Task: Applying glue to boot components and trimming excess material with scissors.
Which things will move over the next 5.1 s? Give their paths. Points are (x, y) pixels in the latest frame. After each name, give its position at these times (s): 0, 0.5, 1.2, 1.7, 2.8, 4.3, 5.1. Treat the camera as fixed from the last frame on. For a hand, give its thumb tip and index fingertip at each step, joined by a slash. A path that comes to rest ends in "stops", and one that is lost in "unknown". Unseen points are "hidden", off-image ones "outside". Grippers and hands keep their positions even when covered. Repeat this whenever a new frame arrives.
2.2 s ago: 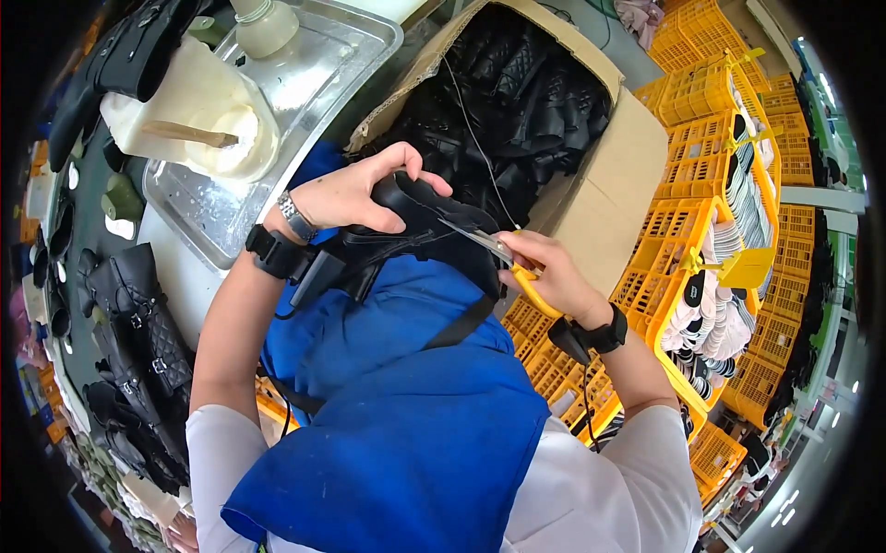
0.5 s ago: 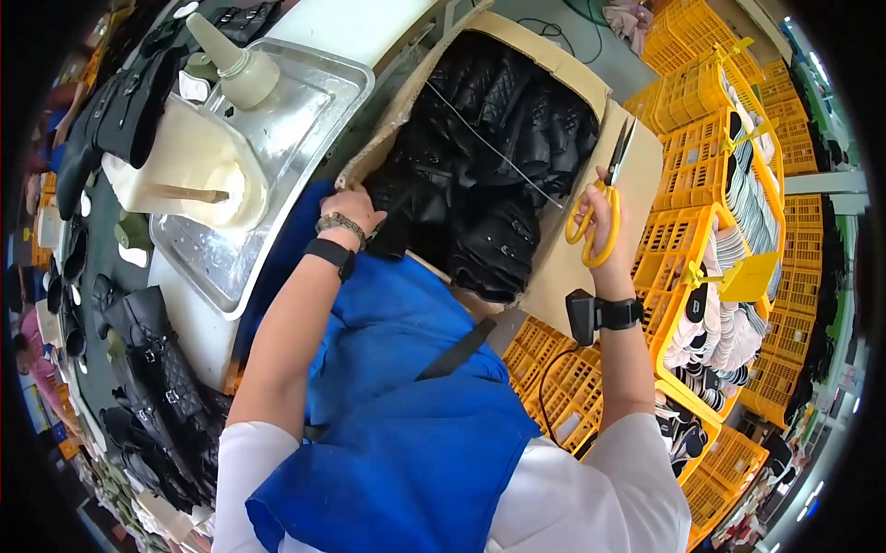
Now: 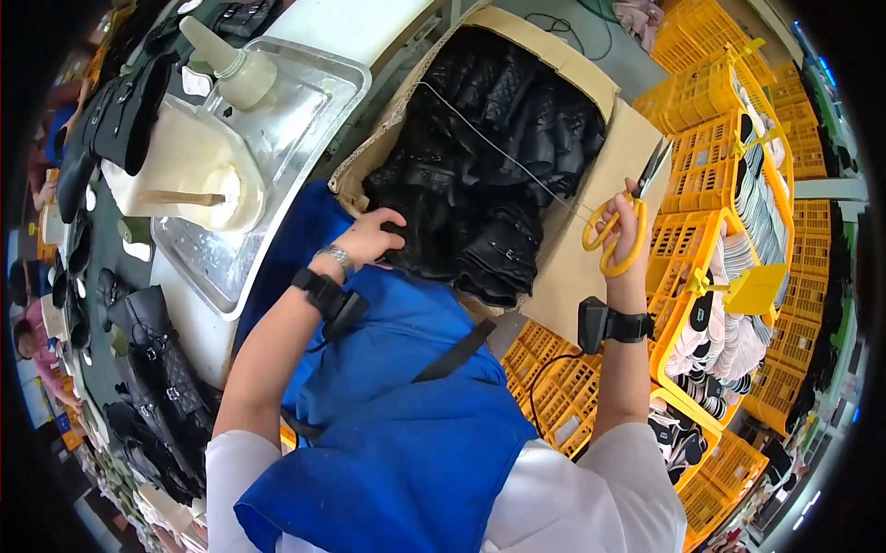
yellow-handled scissors: (631, 203) (640, 202) (591, 240) (590, 233) (563, 235) (565, 305) (499, 322)
black quilted boot upper: (422, 228) (513, 245) (500, 251) stops
black quilted boot upper: hidden hidden (438, 178) (437, 167) (413, 217) (379, 315) (393, 309)
left hand: (401, 240)/(402, 221) (520, 282)/(513, 250) (427, 191)/(409, 183) (414, 156)/(407, 162) (355, 272)/(365, 253) (394, 296)/(406, 253) (399, 279)/(408, 244)
right hand: (621, 198)/(623, 184) (629, 196)/(633, 181) (593, 237)/(586, 225) (588, 229)/(584, 219) (610, 278)/(542, 210) (556, 324)/(555, 281) (491, 346)/(485, 307)

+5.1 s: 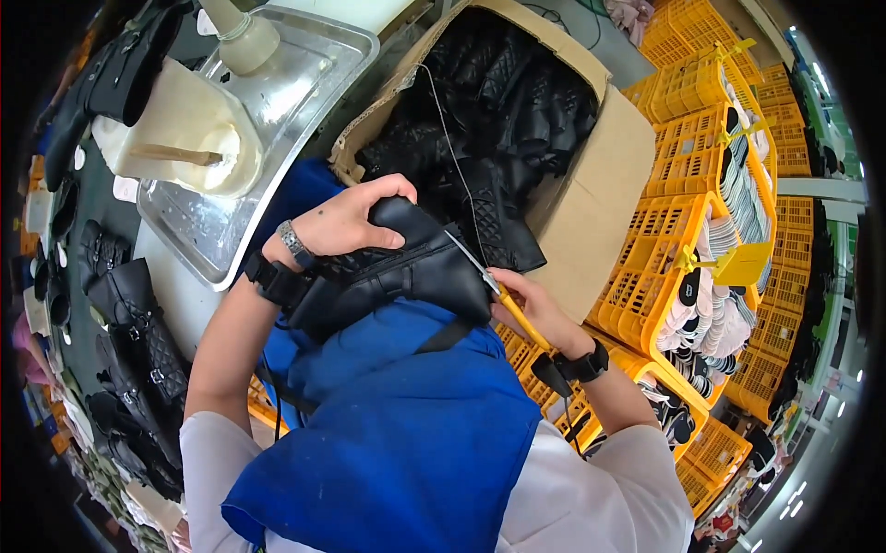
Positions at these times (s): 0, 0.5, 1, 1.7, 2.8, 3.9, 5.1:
yellow-handled scissors: (498, 290) (497, 287) (495, 285) (515, 249) (677, 172) (609, 184) (560, 189)
black quilted boot upper: (395, 274) (394, 272) (392, 271) (388, 268) (474, 193) (489, 226) (507, 204)
right hand: (491, 314)/(484, 275) (489, 307)/(479, 268) (486, 307)/(475, 265) (500, 271)/(499, 233) (661, 159)/(669, 144) (590, 186)/(598, 166) (557, 202)/(561, 176)

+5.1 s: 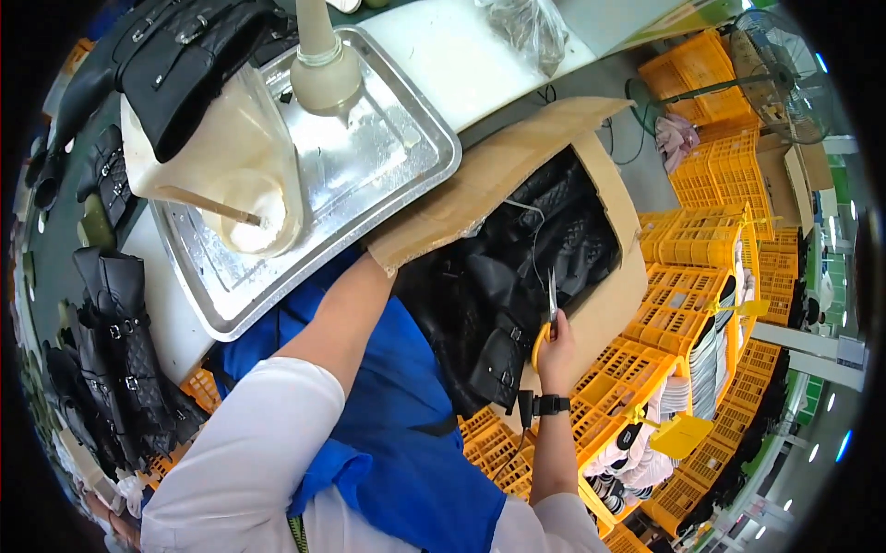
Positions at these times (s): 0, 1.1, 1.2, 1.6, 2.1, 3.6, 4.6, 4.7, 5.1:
yellow-handled scissors: (551, 321) (565, 369) (565, 371) (550, 365) (552, 404) (515, 400) stops
black quilted boot upper: hidden (459, 398) (465, 399) (477, 373) (402, 363) (416, 375) (411, 369) stops
left hand: (431, 220)/(423, 196) (389, 446)/(388, 424) (410, 438)/(425, 385) (439, 402)/(472, 371) (413, 344)/(426, 293) (430, 351)/(440, 314) (420, 351)/(435, 303) stops
right hand: (544, 330)/(557, 310) (537, 375)/(554, 341) (534, 378)/(557, 342) (531, 365)/(547, 339) (540, 414)/(550, 384) (501, 417)/(509, 386) stops

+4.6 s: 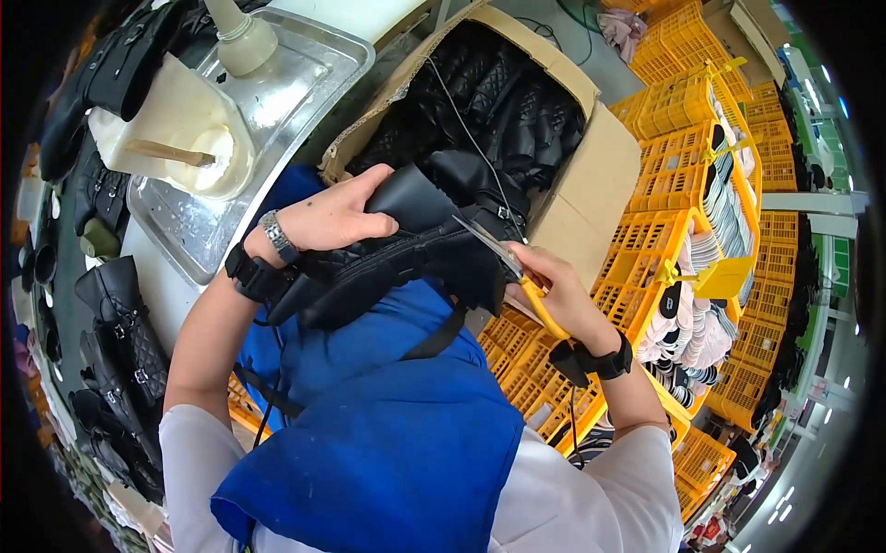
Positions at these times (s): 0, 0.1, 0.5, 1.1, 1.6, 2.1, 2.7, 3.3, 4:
yellow-handled scissors: (519, 272) (519, 272) (521, 269) (595, 204) (614, 149) (546, 208) (577, 216) (586, 217) (564, 202)
black quilted boot upper: (392, 257) (391, 257) (391, 256) (370, 225) (503, 237) (498, 228) stops
left hand: (390, 228)/(398, 188) (390, 227)/(398, 189) (390, 228)/(398, 186) (316, 266)/(331, 212) (524, 289)/(543, 260) (382, 174)/(367, 154) (421, 195)/(407, 187) (431, 198)/(435, 189) (449, 203)/(442, 202)
right hand: (509, 292)/(503, 247) (509, 292)/(503, 249) (515, 288)/(510, 247) (576, 206)/(579, 184) (593, 156)/(608, 139) (541, 216)/(552, 194) (556, 221)/(575, 202) (566, 221)/(581, 199) (556, 180)/(567, 162)

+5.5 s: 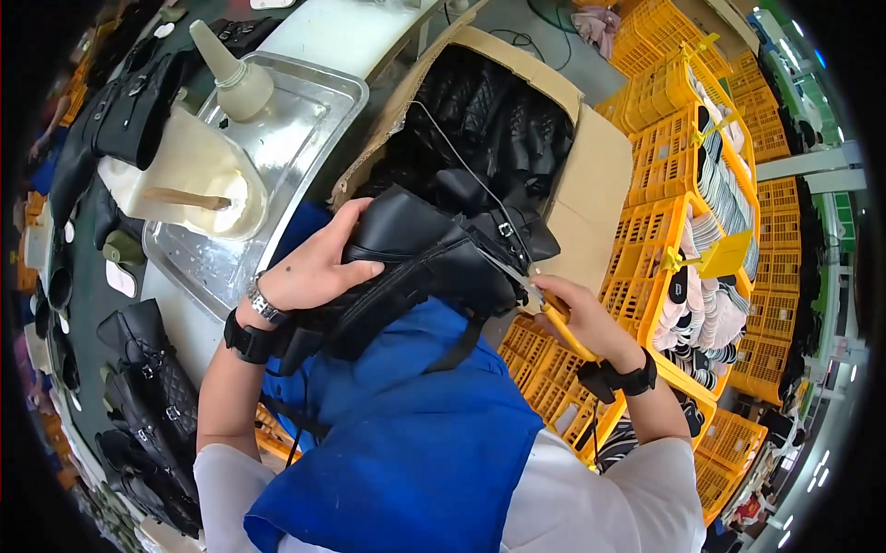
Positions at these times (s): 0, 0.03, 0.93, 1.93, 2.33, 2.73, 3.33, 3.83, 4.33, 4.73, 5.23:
yellow-handled scissors: (537, 297) (537, 299) (522, 302) (542, 288) (601, 215) (647, 168) (585, 105) (405, 3) (371, 38) stops
black quilted boot upper: (401, 270) (403, 271) (414, 273) (411, 273) (391, 273) (455, 216) (510, 245) (441, 278) stops
left hand: (379, 270)/(374, 202) (379, 271)/(374, 202) (386, 280)/(390, 212) (387, 269)/(391, 211) (352, 301)/(362, 246) (426, 268)/(447, 222) (490, 303)/(505, 253) (382, 340)/(369, 281) (210, 435)/(169, 418) (194, 412)/(148, 412) (202, 419)/(154, 413)
right hand: (542, 318)/(534, 278) (539, 322)/(531, 282) (513, 329)/(507, 286) (526, 313)/(517, 279) (584, 231)/(584, 200) (630, 168)/(635, 149) (569, 118)/(583, 91) (411, 12)/outside (386, 21)/(379, 13) (202, 36)/(221, 15) (194, 38)/(203, 40)

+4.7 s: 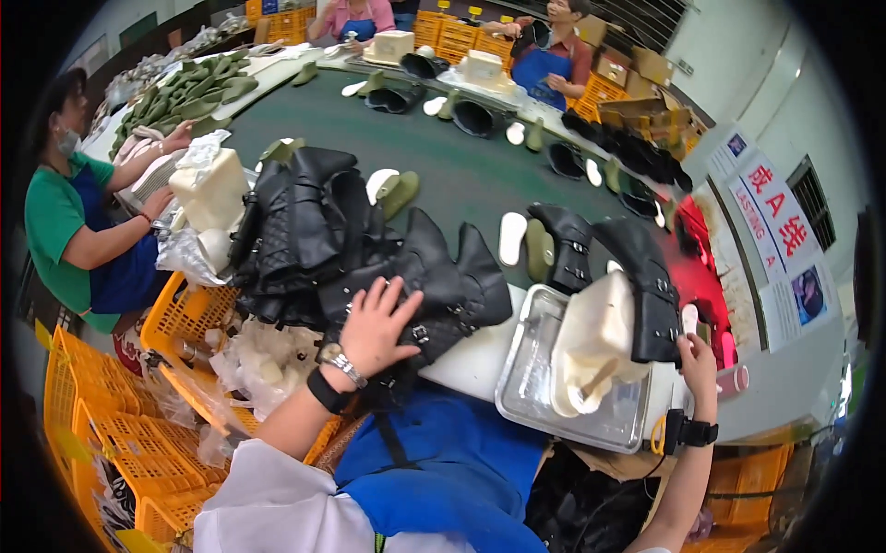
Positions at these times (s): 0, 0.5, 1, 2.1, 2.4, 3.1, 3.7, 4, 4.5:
black buckled boot upper: (648, 283) (649, 290) (611, 373) (478, 194) stops
left hand: (414, 347)/(420, 294) (405, 352)/(416, 300) (399, 359)/(410, 308) (402, 357)/(418, 309) (389, 353)/(408, 306) (496, 426)/(515, 402) (495, 396)/(521, 379) (574, 441)/(617, 425) (601, 503)/(653, 477)
right hand: (682, 342)/(689, 339) (684, 343)/(680, 345) (686, 383)/(684, 371) (516, 204)/(515, 208) (548, 337)/(527, 319) (651, 477)/(650, 468) (649, 447)/(646, 433) (651, 464)/(652, 449) (761, 475)/(776, 456)

